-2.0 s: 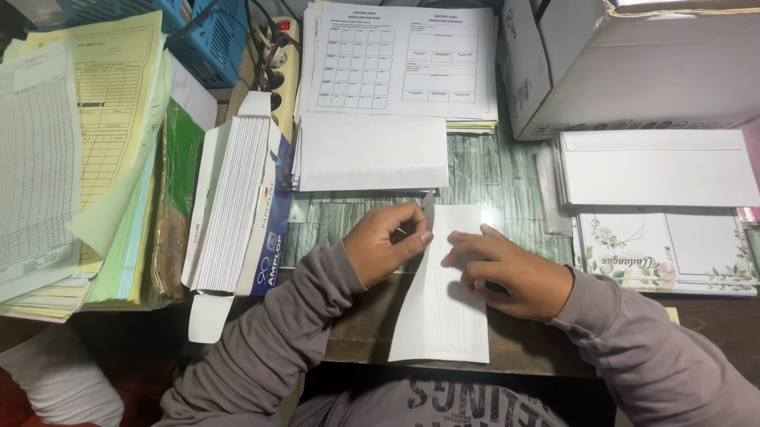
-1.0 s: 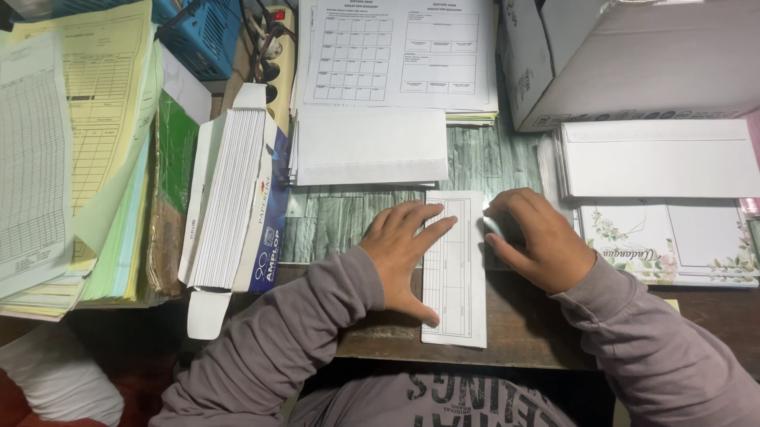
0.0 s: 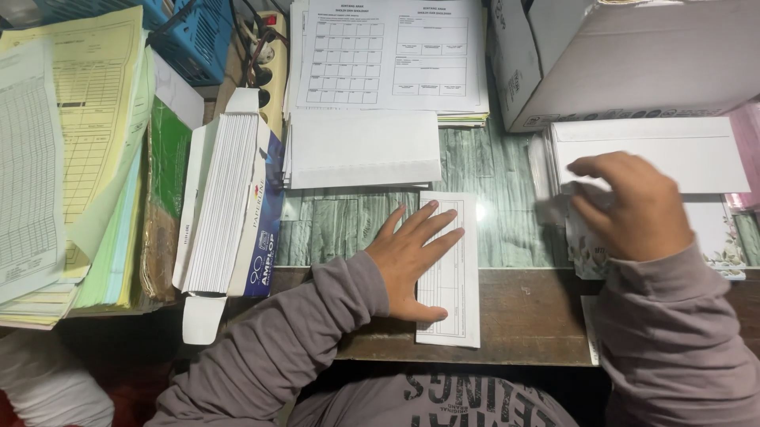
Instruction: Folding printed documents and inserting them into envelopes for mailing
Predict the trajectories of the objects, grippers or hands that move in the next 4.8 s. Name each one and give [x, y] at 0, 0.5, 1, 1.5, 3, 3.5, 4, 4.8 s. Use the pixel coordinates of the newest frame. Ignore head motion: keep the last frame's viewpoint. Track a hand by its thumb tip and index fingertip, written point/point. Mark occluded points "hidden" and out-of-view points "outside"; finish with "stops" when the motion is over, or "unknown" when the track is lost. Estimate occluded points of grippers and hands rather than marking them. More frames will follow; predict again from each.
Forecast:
folded printed form: [448, 269] [448, 269] [448, 265] [431, 321] [431, 321] [431, 321] [431, 321] [445, 277]
white envelope: [650, 154] [646, 157] [575, 193] [456, 219] [459, 218] [460, 224] [460, 213] [428, 214]
left hand: [444, 317]/[463, 231] [448, 310]/[465, 241] [454, 301]/[475, 251] [464, 241]/[454, 240] [460, 238]/[400, 156] [469, 269]/[396, 148] [436, 243]/[393, 152] [423, 229]/[391, 155]
right hand: [566, 198]/[572, 172] [620, 202]/[608, 183] [560, 194]/[576, 196] [478, 236]/[472, 214] [476, 230]/[472, 207] [458, 249]/[458, 238] [466, 231]/[462, 216] [456, 242]/[471, 185]

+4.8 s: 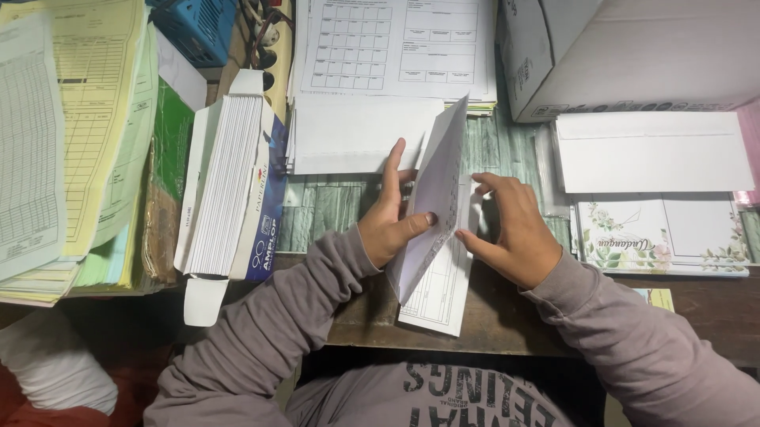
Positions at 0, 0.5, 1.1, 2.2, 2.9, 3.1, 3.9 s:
folded printed form: [446, 267] [444, 271] [568, 151] [475, 180] [484, 220] [512, 194] [500, 200]
white envelope: [432, 202] [426, 196] [411, 181] [416, 196] [439, 216] [430, 200] [422, 179]
left hand: [427, 217]/[396, 143] [426, 207]/[391, 133] [413, 193]/[373, 128] [424, 206]/[401, 139] [445, 234]/[430, 141] [437, 219]/[402, 135] [439, 210]/[386, 130]
right hand: [460, 232]/[476, 175] [461, 256]/[469, 182] [625, 161]/[671, 152] [487, 254]/[483, 229] [481, 209]/[473, 174] [519, 188]/[520, 155] [489, 231]/[503, 166]

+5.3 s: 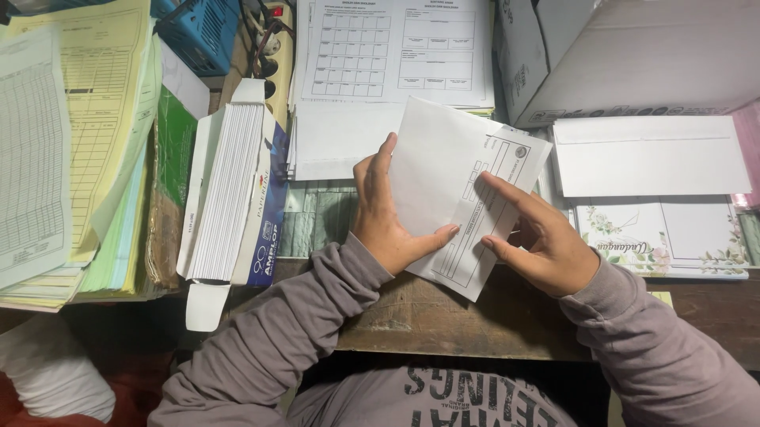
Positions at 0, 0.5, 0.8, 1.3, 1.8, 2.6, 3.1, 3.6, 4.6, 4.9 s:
white envelope: [445, 190] [448, 194] [445, 192] [451, 204] [448, 210] [446, 215] [454, 165] [379, 153] [363, 138] [362, 140]
left hand: [453, 231]/[391, 133] [427, 199]/[399, 140] [422, 193]/[402, 148] [431, 201]/[417, 156] [455, 220]/[429, 165] [437, 225]/[424, 168] [426, 222]/[438, 195] [347, 177]/[356, 167] [382, 180]/[372, 152] [427, 235]/[409, 235]
right hand: [488, 238]/[486, 171] [491, 227]/[494, 161] [508, 211]/[538, 150] [488, 216]/[500, 171] [481, 218]/[480, 181] [482, 228]/[454, 212] [474, 258]/[446, 189] [477, 256]/[441, 204] [537, 191]/[530, 186] [525, 198]/[521, 176]

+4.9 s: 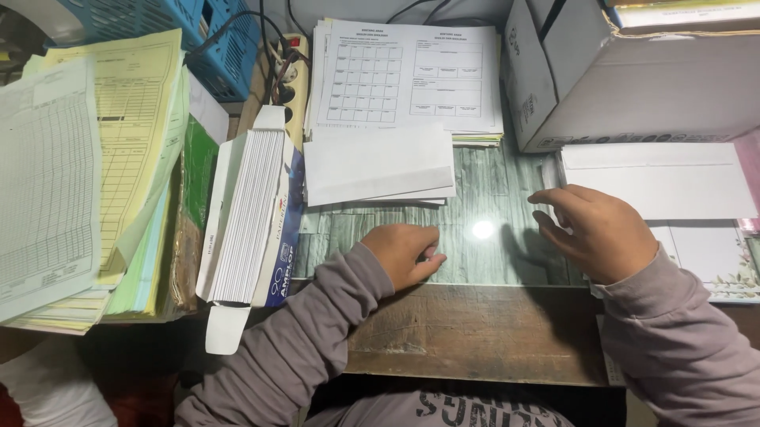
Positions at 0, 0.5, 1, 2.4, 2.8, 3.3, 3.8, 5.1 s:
printed sheet with grid and boxes: [410, 76] [410, 76] [401, 76] [387, 99] [393, 170] [375, 139] [441, 213] [437, 285]
left hand: [441, 257]/[424, 257] [437, 264]/[418, 257] [438, 262]/[421, 255] [436, 225]/[421, 212] [415, 201]/[415, 243] [413, 223]/[403, 251] [427, 268]/[457, 232] [464, 319]/[455, 283]
right hand: [538, 222]/[534, 200] [487, 136]/[473, 122] [492, 130]/[477, 130] [492, 148]/[479, 149] [492, 234]/[487, 239] [496, 235]/[486, 232] [577, 206]/[533, 165] [492, 271]/[482, 233]

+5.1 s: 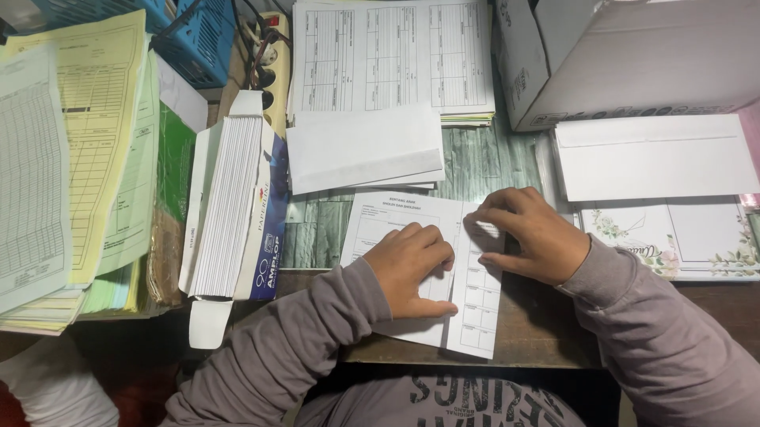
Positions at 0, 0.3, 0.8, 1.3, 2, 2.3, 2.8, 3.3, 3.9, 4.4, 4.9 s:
printed sheet with grid and boxes: [424, 273] [423, 270] [421, 270] [421, 271] [439, 276] [437, 280] [436, 285] [459, 274] [463, 206] [463, 176] [460, 189]
left hand: [452, 307]/[444, 270] [444, 324]/[457, 264] [435, 306]/[450, 260] [439, 302]/[446, 258] [459, 300]/[455, 215] [458, 295]/[472, 221] [455, 318]/[474, 289] [452, 312]/[462, 251] [405, 261]/[425, 215] [403, 203]/[369, 166] [415, 210]/[404, 181]
right hand: [483, 256]/[472, 218] [483, 249]/[482, 195] [482, 243]/[478, 199] [490, 235]/[487, 201] [522, 192]/[514, 176] [511, 197]/[498, 168] [500, 245]/[483, 218] [528, 193]/[555, 222] [555, 178]/[552, 186] [550, 185]/[588, 155] [522, 205]/[529, 173]

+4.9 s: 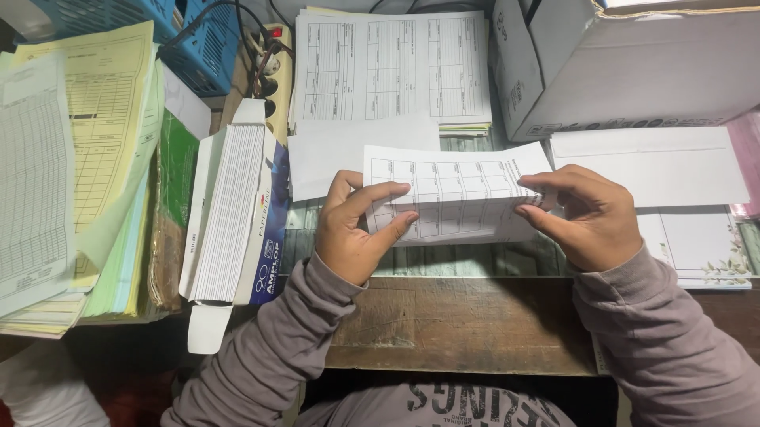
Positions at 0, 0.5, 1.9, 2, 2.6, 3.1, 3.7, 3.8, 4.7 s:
printed sheet with grid and boxes: [457, 196] [452, 217] [459, 290] [461, 288] [469, 270] [451, 270] [445, 277] [446, 275] [453, 282]
left hand: [413, 216]/[403, 187] [407, 209]/[403, 197] [422, 263]/[435, 218] [416, 249]/[421, 202] [440, 294]/[453, 244] [441, 285]/[431, 207] [442, 283]/[456, 234] [455, 307]/[454, 234] [454, 360]/[464, 237]
right hand: [518, 211]/[524, 180] [522, 208]/[525, 191] [509, 257]/[525, 274] [506, 249]/[532, 275] [494, 257]/[511, 259] [461, 280]/[453, 262] [468, 272]/[461, 260] [468, 261]/[455, 248] [479, 241]/[491, 179]

